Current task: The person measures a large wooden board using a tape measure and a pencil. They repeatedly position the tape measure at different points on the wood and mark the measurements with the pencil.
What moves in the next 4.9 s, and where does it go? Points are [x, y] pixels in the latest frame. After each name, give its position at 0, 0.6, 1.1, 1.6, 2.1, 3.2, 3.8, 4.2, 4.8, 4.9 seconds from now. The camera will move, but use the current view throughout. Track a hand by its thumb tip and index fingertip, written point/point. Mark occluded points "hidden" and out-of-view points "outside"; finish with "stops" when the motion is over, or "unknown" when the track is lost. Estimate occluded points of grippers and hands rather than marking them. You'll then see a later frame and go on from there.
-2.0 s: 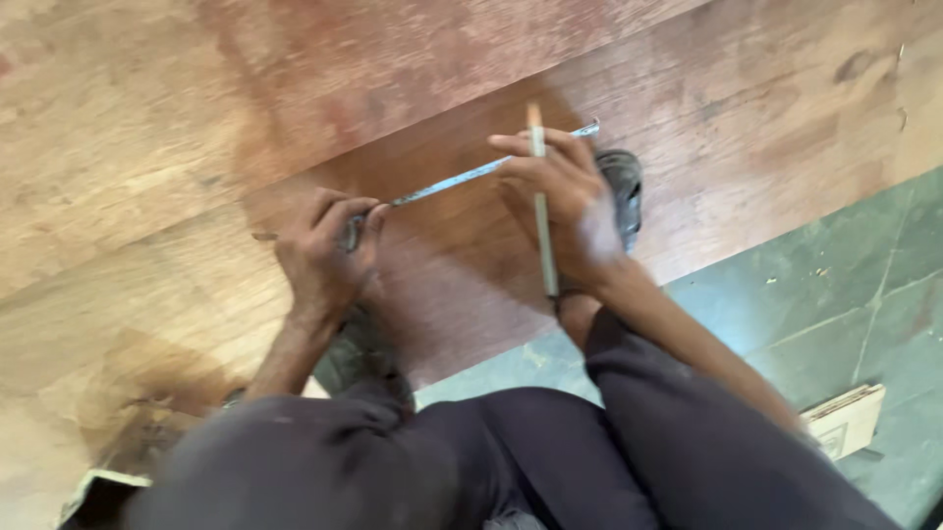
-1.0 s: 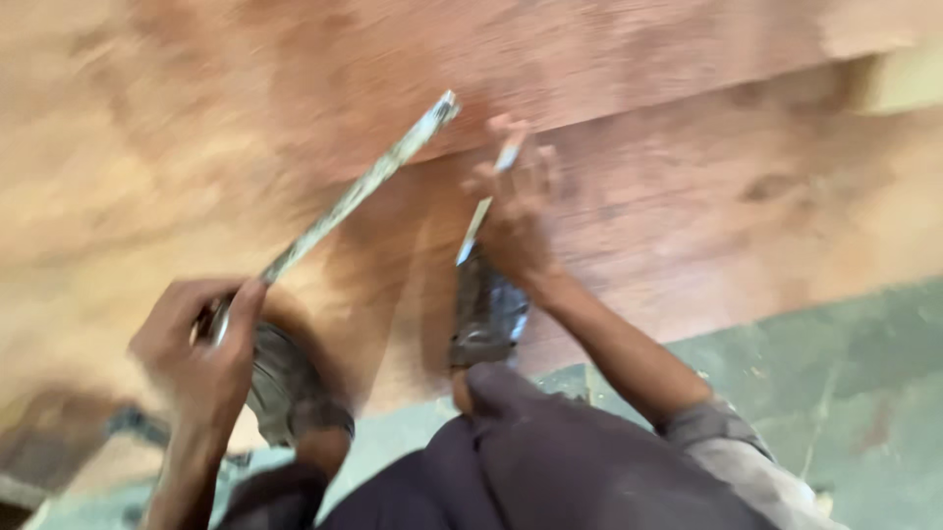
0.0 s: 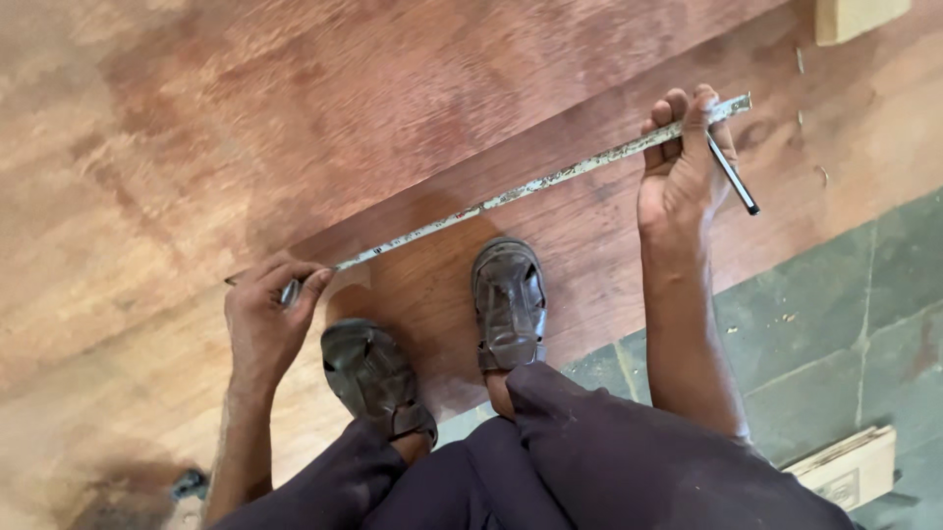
metal tape measure: [289, 291] [280, 243] [291, 251] [301, 242] [291, 249] [283, 223] [297, 221] [285, 227] [285, 262] [285, 269]
black and silver striped pencil: [725, 165] [520, 144] [511, 153] [514, 150] [504, 145] [665, 94] [640, 50] [621, 85] [600, 96] [593, 97]
left hand: [327, 274]/[317, 270] [305, 219]/[294, 212] [302, 220]/[297, 221] [302, 218]/[294, 227] [292, 221]/[290, 227] [294, 201]/[293, 199] [307, 198]/[305, 195] [298, 213]/[299, 207] [296, 240]/[290, 241] [288, 239]/[283, 238]
right hand: [706, 105]/[698, 95] [486, 132]/[511, 91] [481, 147]/[502, 108] [481, 146]/[502, 104] [471, 141]/[489, 100] [672, 73]/[657, 8] [578, 41]/[575, 34] [581, 56]/[576, 34] [554, 82]/[538, 75] [549, 69]/[533, 63]

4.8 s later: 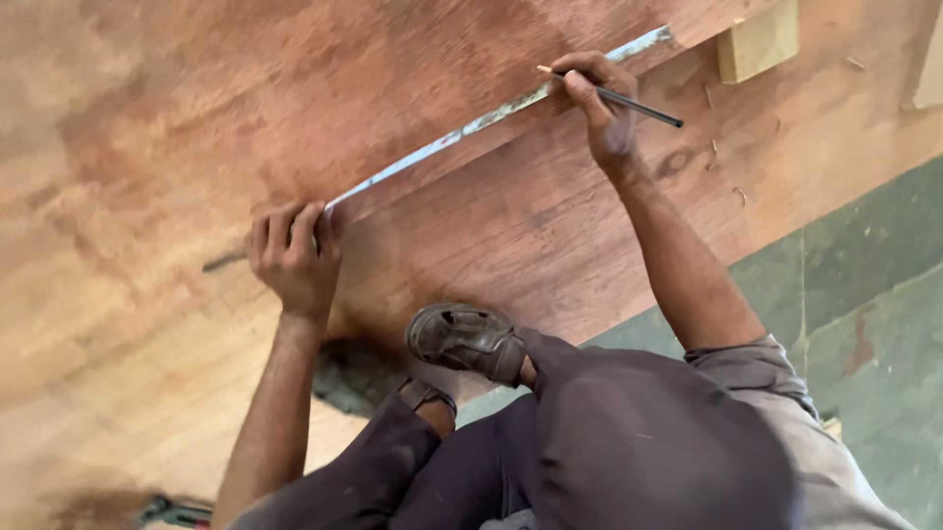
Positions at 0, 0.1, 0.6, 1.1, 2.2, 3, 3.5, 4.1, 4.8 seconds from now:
metal tape measure: [315, 228] [314, 235] [328, 223] [319, 246] [345, 231] [340, 235] [339, 239] [312, 227] [328, 220]
black and silver striped pencil: [611, 97] [606, 98] [561, 93] [563, 157] [521, 193] [513, 193] [511, 201] [575, 143] [551, 133]
left hand: [324, 211]/[320, 211] [318, 209]/[313, 207] [343, 201]/[332, 196] [328, 218]/[331, 215] [314, 233]/[311, 231] [305, 238]/[303, 232] [307, 237]/[311, 230] [327, 207]/[329, 204] [347, 206]/[345, 200]
right hand: [572, 82]/[557, 76] [569, 70]/[554, 64] [519, 74]/[499, 73] [525, 134]/[519, 113] [497, 173]/[486, 143] [492, 174]/[480, 147] [484, 178]/[476, 149] [522, 133]/[511, 123] [503, 129]/[491, 123]

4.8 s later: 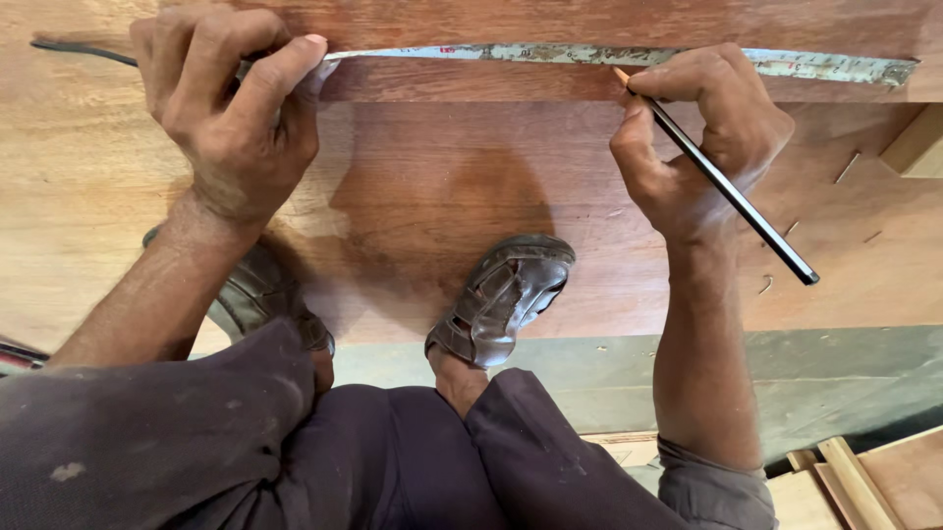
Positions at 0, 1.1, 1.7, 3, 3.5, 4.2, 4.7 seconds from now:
metal tape measure: [273, 77] [282, 82] [249, 114] [35, 100] outside [121, 78] [91, 74]
black and silver striped pencil: [716, 175] [724, 180] [820, 187] [526, 175] [537, 180] [494, 200] [542, 140]
left hand: [319, 65]/[322, 54] [296, 54]/[319, 62] [288, 80]/[287, 71] [97, 42]/[62, 29] outside [189, 45]/[174, 35] [134, 22]/[128, 14]
right hand: [646, 103]/[644, 87] [641, 111]/[638, 104] [822, 109]/[818, 62] [511, 109]/[537, 118] [529, 118]/[551, 132] [466, 147]/[487, 146] [557, 94]/[553, 94]

